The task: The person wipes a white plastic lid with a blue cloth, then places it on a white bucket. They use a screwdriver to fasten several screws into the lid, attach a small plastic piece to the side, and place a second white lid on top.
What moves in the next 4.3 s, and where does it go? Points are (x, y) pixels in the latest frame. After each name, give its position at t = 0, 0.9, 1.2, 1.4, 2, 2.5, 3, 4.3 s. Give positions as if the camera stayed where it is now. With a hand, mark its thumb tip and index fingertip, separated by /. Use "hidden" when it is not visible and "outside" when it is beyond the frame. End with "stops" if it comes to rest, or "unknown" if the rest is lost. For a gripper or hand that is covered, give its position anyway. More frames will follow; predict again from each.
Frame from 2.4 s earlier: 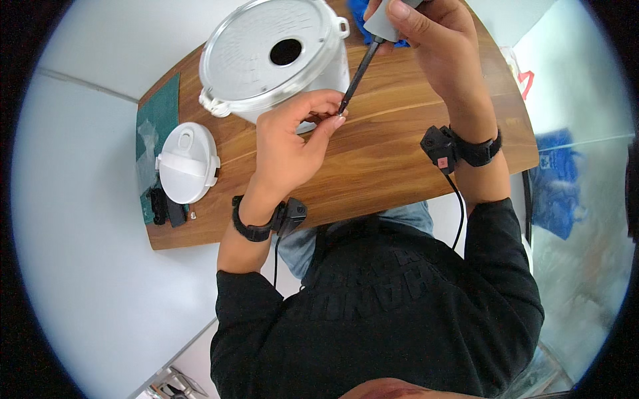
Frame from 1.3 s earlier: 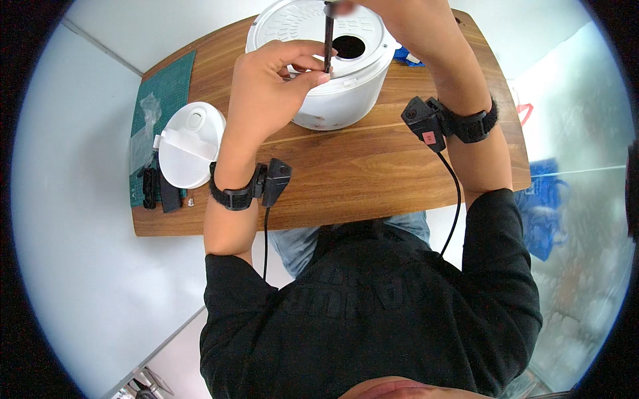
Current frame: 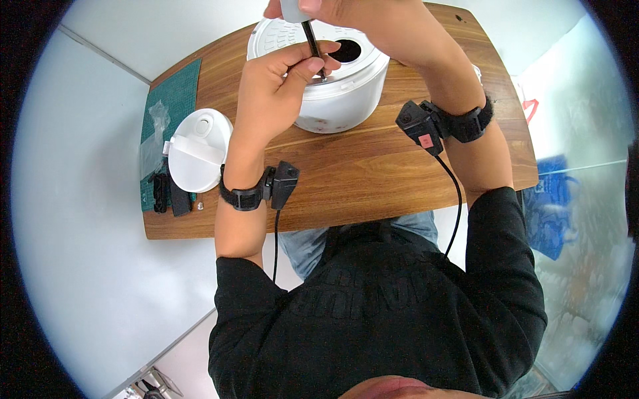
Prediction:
gray-handled screwdriver: (304, 19) (320, 22) (304, 20) (316, 25) (316, 23) (316, 20) (317, 22) (401, 57)
left hand: (324, 62)/(333, 47) (328, 60)/(329, 49) (322, 59)/(333, 49) (331, 61)/(335, 47) (328, 61)/(334, 49) (327, 59)/(327, 56) (326, 56)/(327, 50) (311, 107)/(318, 74)
right hand: (294, 2)/outside (271, 17)/outside (293, 3)/outside (285, 14)/outside (285, 19)/outside outside outside (387, 48)/(373, 46)

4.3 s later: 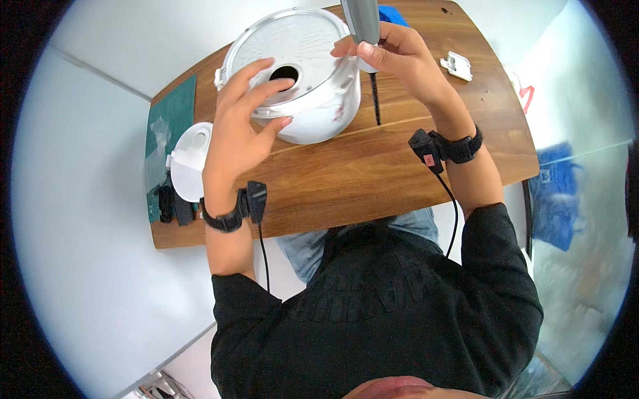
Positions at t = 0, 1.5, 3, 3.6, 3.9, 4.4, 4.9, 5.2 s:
gray-handled screwdriver: (368, 58) (508, 91) (347, 59) (283, 26) (280, 30) (279, 44) (274, 36) (281, 29)
small metal screw: hidden hidden (349, 134) (307, 89) (305, 87) (302, 89) stops
left hand: (289, 117)/(290, 85) (450, 94)/(451, 91) (341, 136)/(343, 120) (308, 90)/(304, 66) (306, 88)/(301, 70) (306, 78)/(295, 67) (302, 76)/(306, 66) (305, 72)/(305, 66)
right hand: (351, 51)/(341, 50) (518, 80)/(504, 76) (330, 35)/(321, 35) outside/(252, 6) (244, 7)/(253, 11) (232, 24)/(249, 17) (257, 29)/(250, 23) (256, 41)/(246, 8)

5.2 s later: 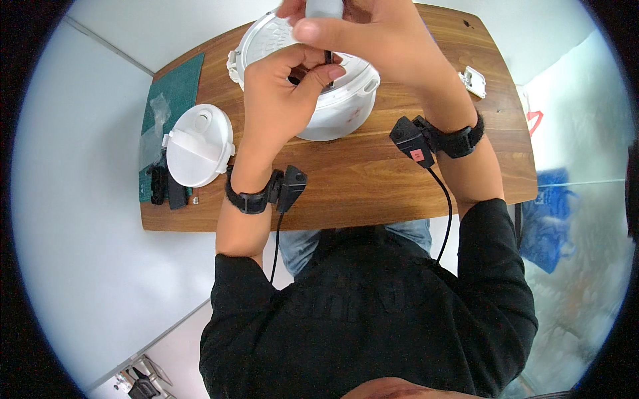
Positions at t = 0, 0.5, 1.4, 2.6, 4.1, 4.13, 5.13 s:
gray-handled screwdriver: (324, 16) (315, 15) (320, 26) (319, 7) (445, 117) stops
white bucket-shaped cooker body: (310, 72) (310, 72) (310, 72) (310, 72) (310, 72) (310, 72) (322, 64)
left hand: (334, 66)/(334, 59) (334, 66)/(331, 58) (346, 71)/(344, 60) (338, 65)/(343, 53) (404, 168)/(416, 129) (401, 173)/(416, 134) (302, 116)/(277, 81)
right hand: (296, 23)/outside (292, 27)/outside (300, 15)/outside outside (447, 127)/(443, 106) (448, 127)/(443, 105) (382, 22)/(390, 12)

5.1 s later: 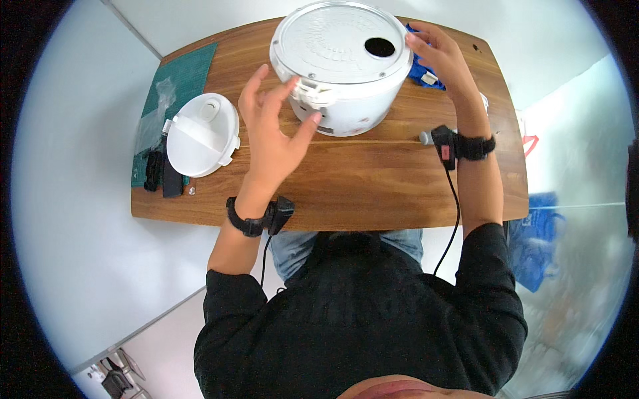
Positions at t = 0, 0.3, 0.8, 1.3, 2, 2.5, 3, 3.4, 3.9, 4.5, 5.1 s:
white bucket-shaped cooker body: (341, 68) (342, 74) (345, 67) (350, 65) (350, 65) (350, 65) (350, 65) (350, 65) (348, 69) (349, 65) (348, 55)
small white plastic hinge cover: (484, 102) (484, 102) (484, 102) (484, 102) (470, 97) (403, 143) (373, 117) (371, 108) (371, 95) (369, 88) (369, 85)
left hand: (317, 116)/(298, 77) (328, 121)/(318, 76) (340, 112)/(327, 76) (400, 132)/(406, 112) (412, 148)/(417, 136) (362, 136)/(356, 116) (350, 138)/(349, 122) (347, 125)/(345, 108) (344, 112)/(340, 84) (360, 107)/(359, 64) (363, 111)/(363, 71)
right hand: (403, 36)/(408, 27) (405, 50)/(412, 38) (391, 63)/(398, 35) (462, 89)/(474, 71) (468, 100)/(468, 90) (408, 132)/(403, 126) (393, 116)/(386, 109) (390, 115)/(386, 100) (377, 106)/(395, 100) (380, 101)/(396, 51) (367, 108)/(374, 57)

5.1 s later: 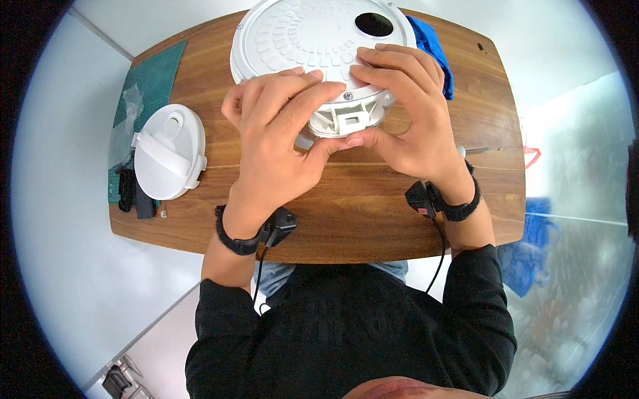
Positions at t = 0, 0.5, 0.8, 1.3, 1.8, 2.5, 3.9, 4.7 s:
white bucket-shaped cooker body: (323, 65) (330, 89) (334, 99) (324, 80) (309, 92) stops
white lid with handle: (169, 152) (169, 152) (169, 152) (169, 152) (169, 152) (182, 142) (314, 25) (323, 45)
small white plastic hinge cover: (345, 126) (345, 133) (344, 132) (347, 119) (354, 140) stops
left hand: (342, 140)/(341, 92) (317, 137)/(331, 80) (322, 138)/(329, 75) (326, 129)/(341, 77) (314, 147)/(311, 83) (167, 178)/(154, 163) (273, 100)/(246, 32) (287, 115)/(262, 46)
right hand: (346, 141)/(358, 71) (370, 118)/(353, 67) (367, 112)/(356, 63) (365, 116)/(352, 64) (397, 116)/(378, 67) (195, 124)/(210, 81) (395, 44)/(406, 1) (396, 64)/(404, 29)

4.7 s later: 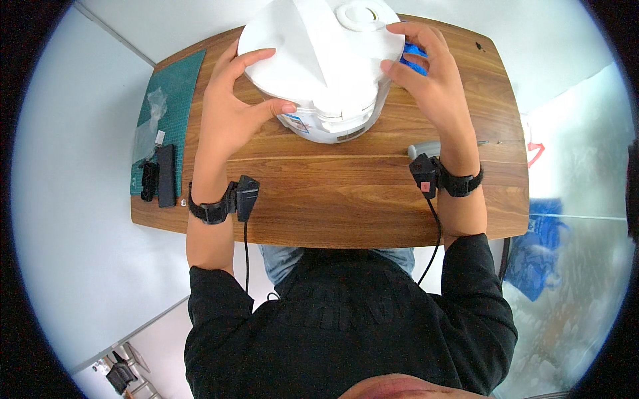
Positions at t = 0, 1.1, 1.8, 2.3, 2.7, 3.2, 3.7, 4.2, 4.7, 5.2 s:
white bucket-shaped cooker body: (329, 110) (329, 110) (329, 110) (327, 80) (327, 89) (321, 94) (330, 84) (325, 92) (334, 84) (336, 86)
white lid with handle: (321, 50) (328, 57) (329, 47) (319, 60) (317, 51) (312, 62) (314, 66) (311, 66) (315, 62) (333, 45)
left hand: (295, 108)/(273, 53) (296, 22)/(283, 2) (304, 34)/(290, 22) (318, 94)/(306, 79) (309, 85)/(304, 61) (357, 119)/(360, 73) (344, 129)/(357, 85) (309, 125)/(329, 76) (326, 132)/(331, 78) (378, 111)/(386, 51)
right hand: (382, 62)/(388, 32) outside (359, 4)/outside (372, 47)/(354, 29) (359, 44)/(353, 24) (332, 5)/outside (351, 18)/(349, 4) (355, 20)/(372, 6) (353, 23)/(349, 18) (393, 24)/(416, 10)

